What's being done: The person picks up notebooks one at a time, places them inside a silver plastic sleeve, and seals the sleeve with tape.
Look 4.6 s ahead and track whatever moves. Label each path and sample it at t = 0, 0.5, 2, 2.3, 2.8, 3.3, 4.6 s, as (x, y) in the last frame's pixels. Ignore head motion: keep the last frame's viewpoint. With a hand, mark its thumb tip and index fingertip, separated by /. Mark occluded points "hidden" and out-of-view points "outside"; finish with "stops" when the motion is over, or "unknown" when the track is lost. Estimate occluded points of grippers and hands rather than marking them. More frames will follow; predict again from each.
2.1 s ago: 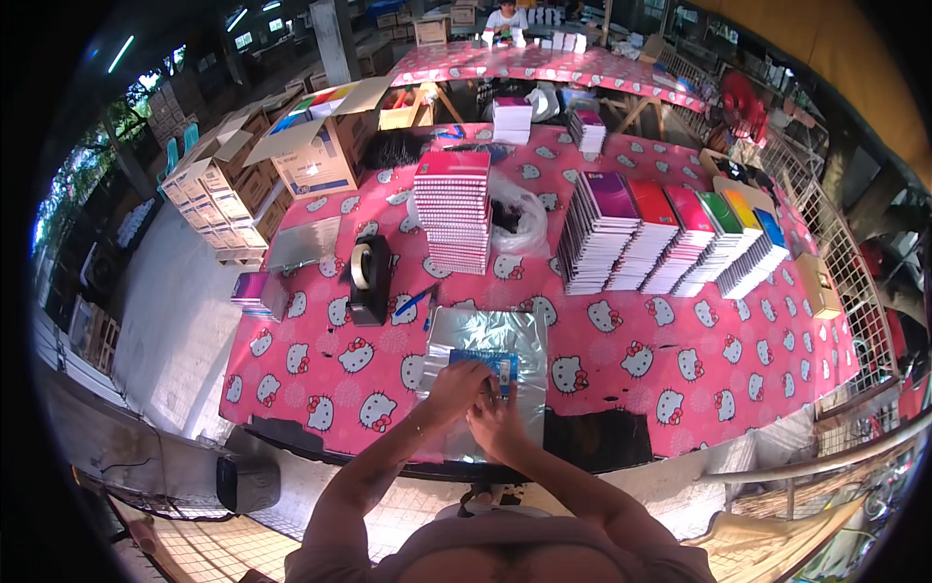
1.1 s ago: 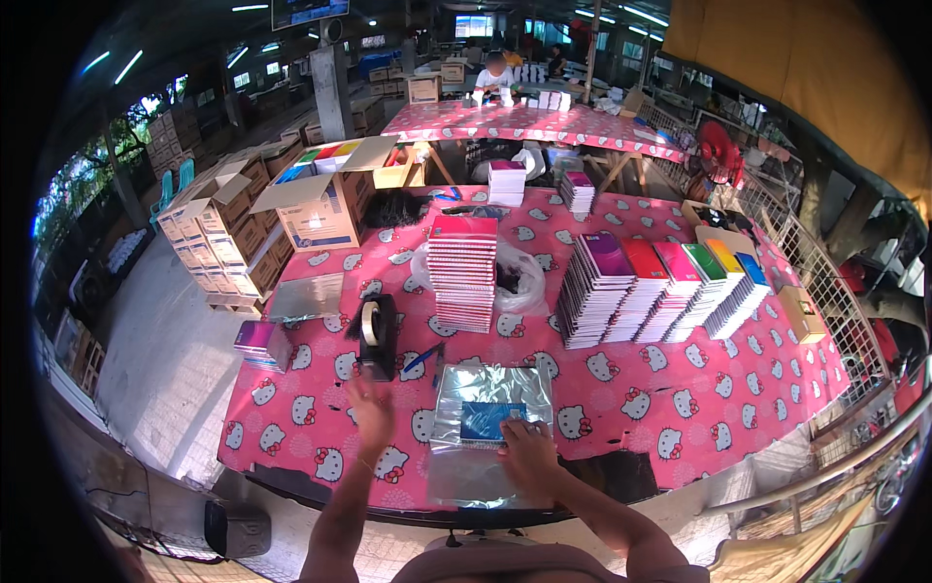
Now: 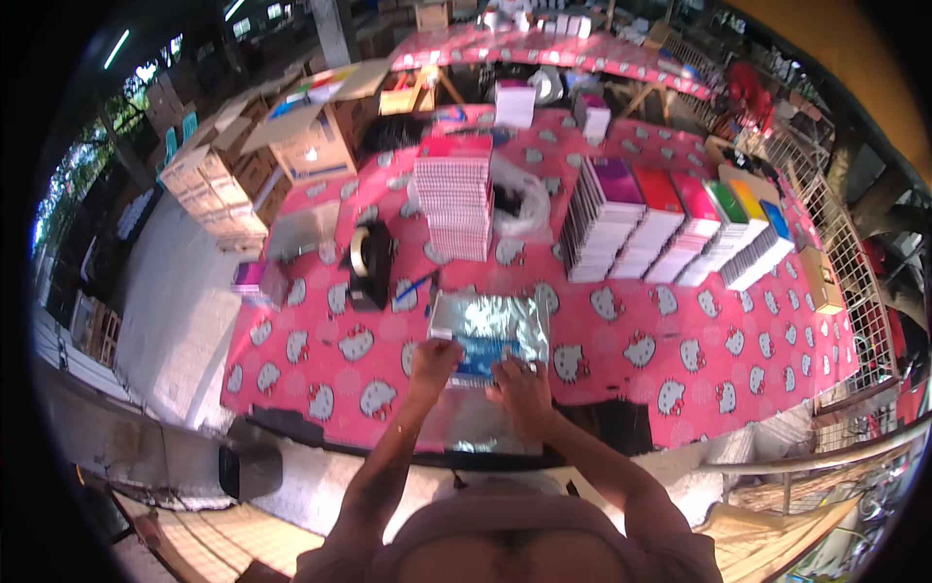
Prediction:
bundle of spiral notebooks with blue and purple outer covers: (485, 360) (488, 355) (488, 380) (485, 381) (476, 382) (483, 381) (488, 390)
clear shiny plastic sheet: (485, 363) (488, 359) (486, 373) (484, 374) (475, 375) (485, 369) (489, 381)
left hand: (455, 347)/(457, 349) (484, 359)/(468, 359) (357, 303)/(342, 289) (358, 285)/(360, 283) (407, 340)/(411, 334) (449, 364)/(455, 357) (478, 394)/(487, 368)
right hand: (492, 391)/(498, 369) (489, 394)/(497, 367) (492, 406)/(486, 379) (468, 397)/(469, 367) (466, 391)/(474, 357) (506, 379)/(528, 333) (499, 395)/(490, 376)

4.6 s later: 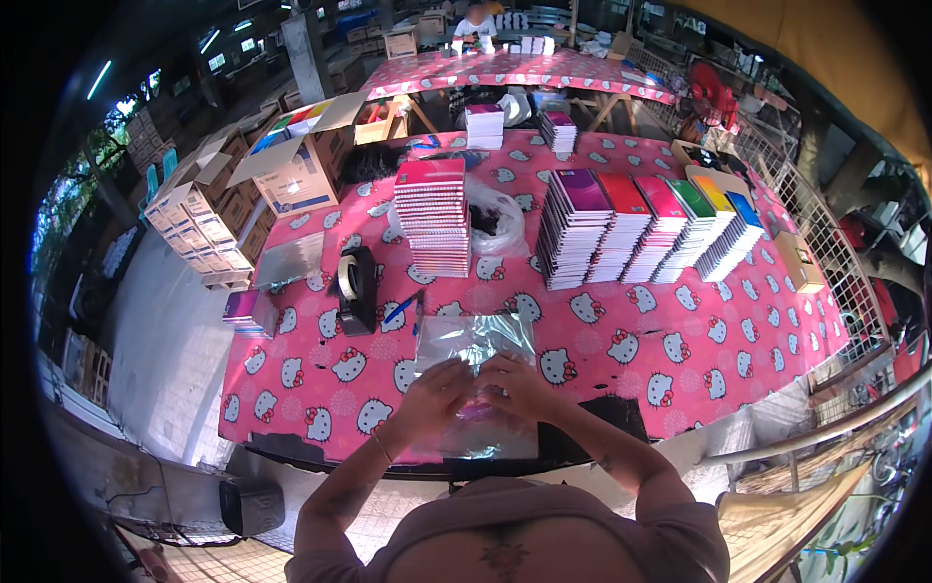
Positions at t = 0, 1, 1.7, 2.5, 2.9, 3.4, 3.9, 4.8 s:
left hand: (469, 400)/(474, 374) (344, 309)/(346, 310) (466, 357)/(466, 352) (496, 400)/(476, 355) (455, 419)/(426, 379) (336, 303)/(330, 304) (351, 318)/(350, 317) (445, 395)/(451, 385)
right hand: (489, 400)/(479, 382) (487, 380)/(488, 369) (487, 375)/(492, 353) (508, 397)/(504, 392) (484, 415)/(488, 379) (467, 412)/(464, 388) (471, 410)/(472, 388) (486, 409)/(493, 370)

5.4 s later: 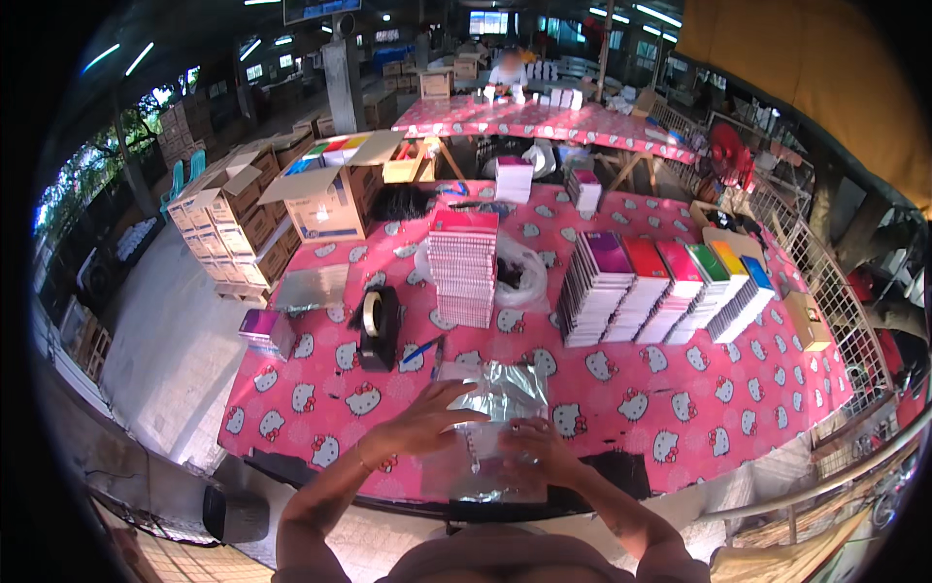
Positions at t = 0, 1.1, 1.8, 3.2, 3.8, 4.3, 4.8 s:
bundle of spiral notebooks with blue and purple outer covers: (495, 445) (496, 447) (498, 451) (504, 456) (499, 468) (507, 444) (494, 449)
clear shiny plastic sheet: (495, 437) (495, 440) (498, 444) (505, 451) (501, 463) (507, 442) (495, 445)
left hand: (456, 425)/(485, 419) (488, 436)/(491, 419) (488, 446)/(494, 420) (503, 474)/(507, 456) (485, 463)/(489, 456) (498, 454)/(498, 434) (368, 351)/(355, 345)
right hand: (510, 468)/(503, 441) (503, 434)/(499, 415) (507, 455)/(493, 414) (507, 467)/(502, 442) (504, 469)/(500, 457) (507, 453)/(512, 425) (506, 447)/(509, 428)

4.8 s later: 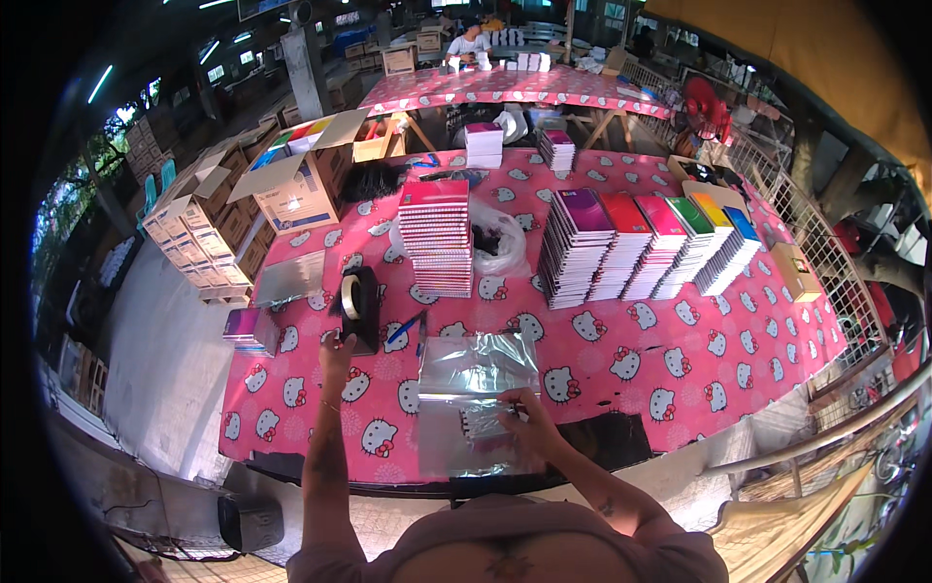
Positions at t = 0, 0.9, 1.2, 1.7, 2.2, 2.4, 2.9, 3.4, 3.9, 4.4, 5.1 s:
bundle of spiral notebooks with blue and purple outer covers: (488, 423) (489, 424) (484, 424) (487, 426) (237, 316) (232, 313) (243, 317) stops
clear shiny plastic sheet: (488, 418) (489, 420) (484, 420) (487, 426) (237, 316) (232, 313) (243, 317) stops
blue spiral notebook: (741, 223) (741, 223) (741, 223) (741, 223) (741, 223) (741, 223) (741, 223) (750, 226) (685, 385) (737, 363) (737, 363)
yellow spiral notebook: (711, 210) (711, 210) (711, 210) (711, 210) (711, 210) (711, 210) (711, 210) (716, 209) (698, 357) (691, 371) hidden
green spiral notebook: (689, 216) (689, 216) (689, 216) (689, 216) (689, 216) (689, 216) (689, 216) (689, 216) (689, 216) (706, 245) (702, 375)
pink spiral notebook: (658, 216) (658, 216) (658, 216) (658, 216) (658, 216) (658, 216) (658, 216) (658, 216) (658, 216) (672, 221) (685, 376)
yellow spiral notebook: hidden hidden hidden hidden hidden hidden hidden hidden (721, 213) (721, 213) (748, 220)
left hand: (352, 336)/(339, 332) (477, 406)/(474, 397) (482, 402)/(477, 403) (486, 450)/(455, 416) (229, 314)/(234, 333) (238, 322)/(219, 328) (402, 288)/(390, 266) (724, 230)/(727, 215) (672, 389)/(684, 376) (661, 247)/(671, 232) (623, 254)/(632, 230)
right hand: (499, 419)/(501, 399) (503, 416)/(508, 396) (499, 417)/(504, 392) (494, 439)/(502, 395) (536, 409)/(537, 396) (548, 424)/(549, 412) (678, 343)/(696, 318) (755, 256)/(755, 242) (693, 364)/(685, 357) (709, 279)/(708, 261) (724, 246)/(724, 230)

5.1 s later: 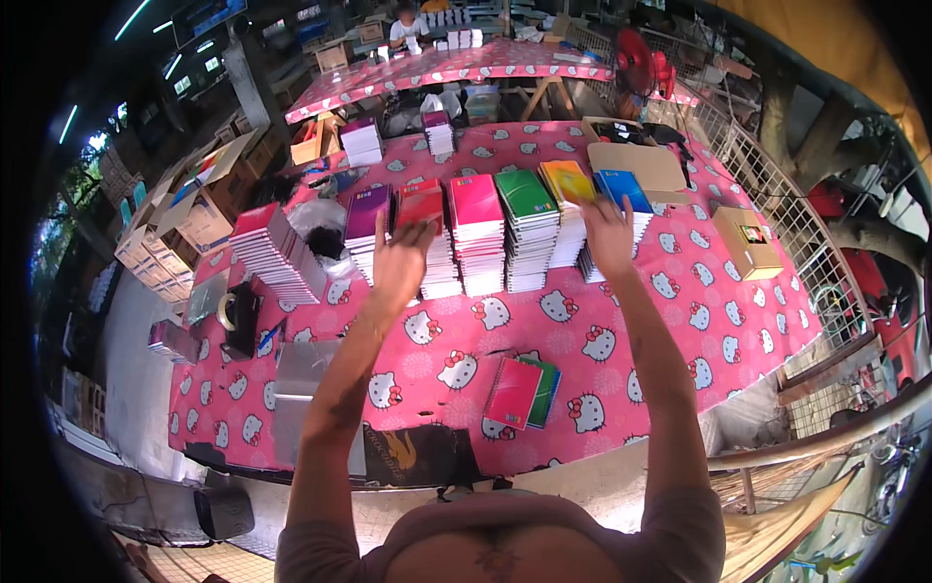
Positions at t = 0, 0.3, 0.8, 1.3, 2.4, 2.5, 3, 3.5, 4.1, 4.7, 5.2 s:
blue spiral notebook: (550, 398) hidden hidden hidden hidden hidden (490, 406) (304, 447) (301, 453) (300, 451) (318, 387)
yellow spiral notebook: (572, 185) (541, 387) (549, 385) (549, 385) (549, 385) (528, 383) (459, 374) hidden hidden hidden hidden
red spiral notebook: (419, 208) (511, 395) (517, 390) hidden hidden hidden hidden hidden hidden hidden hidden
blue spiral notebook: (625, 191) (625, 191) (630, 193) (538, 406) (552, 397) (552, 397) (510, 374) hidden hidden hidden hidden
red spiral notebook: hidden (419, 203) (426, 205) (505, 415) (518, 415) (518, 415) (457, 377) hidden hidden hidden hidden
purple spiral notebook: (367, 211) (367, 211) (367, 211) (367, 211) (479, 284) (523, 391) (489, 409) (304, 420) (298, 417) hidden hidden
left hand: (416, 251)/(428, 221) (505, 422)/(515, 404) (421, 234)/(423, 202) (535, 383)/(515, 377) (464, 284)/(476, 260) (522, 380)/(550, 378) (477, 408)/(464, 381) (318, 454)/(293, 420) (322, 456)/(293, 408) (316, 457)/(297, 416) (314, 380)/(311, 391)
right hand: (588, 221)/(585, 199) (546, 408)/(545, 395) (640, 227)/(644, 207) (559, 370)/(557, 362) (569, 390)/(563, 392) (568, 385)/(558, 386) (492, 391)/(499, 378) (336, 414)/(338, 387) (302, 455)/(312, 408) (311, 454)/(313, 411) (365, 419)/(363, 375)

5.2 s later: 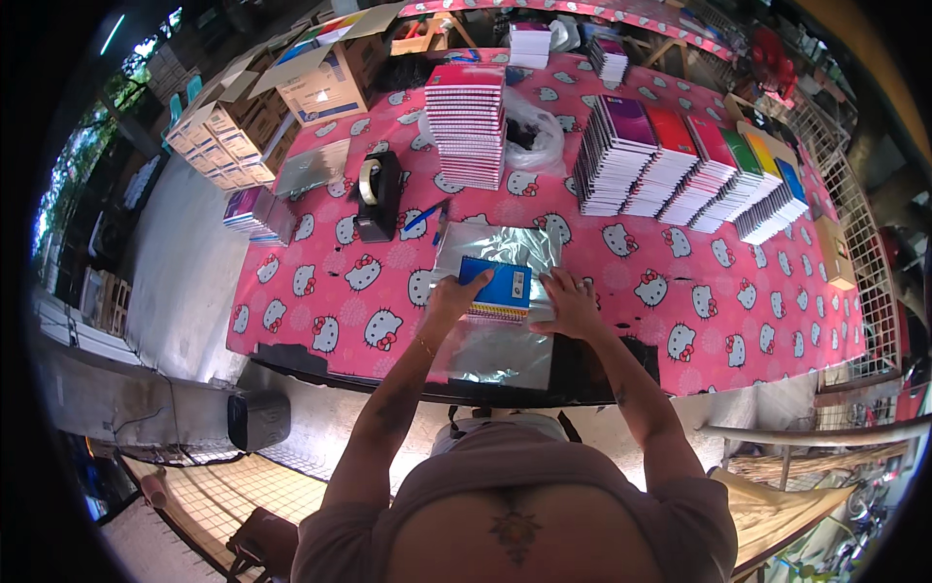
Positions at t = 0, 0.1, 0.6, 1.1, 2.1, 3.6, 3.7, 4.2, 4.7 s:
clear shiny plastic sheet: (497, 306) (504, 303) (495, 297) (494, 303) (492, 289) (505, 280) (503, 284) (501, 283) (499, 292)
left hand: (487, 274)/(461, 288) (497, 273)/(464, 286) (450, 303)/(444, 307) (451, 361)/(455, 350) (442, 277)/(447, 281) (499, 235)/(511, 224) (495, 239)/(506, 226) (493, 275)/(497, 268) (496, 289)/(498, 286)
right hand: (537, 326)/(546, 276) (539, 307)/(552, 276) (526, 338)/(529, 334) (519, 365)/(521, 352) (482, 331)/(488, 295) (474, 322)/(475, 291) (473, 325)/(476, 294) (475, 326)/(479, 296) (475, 335)/(479, 312)

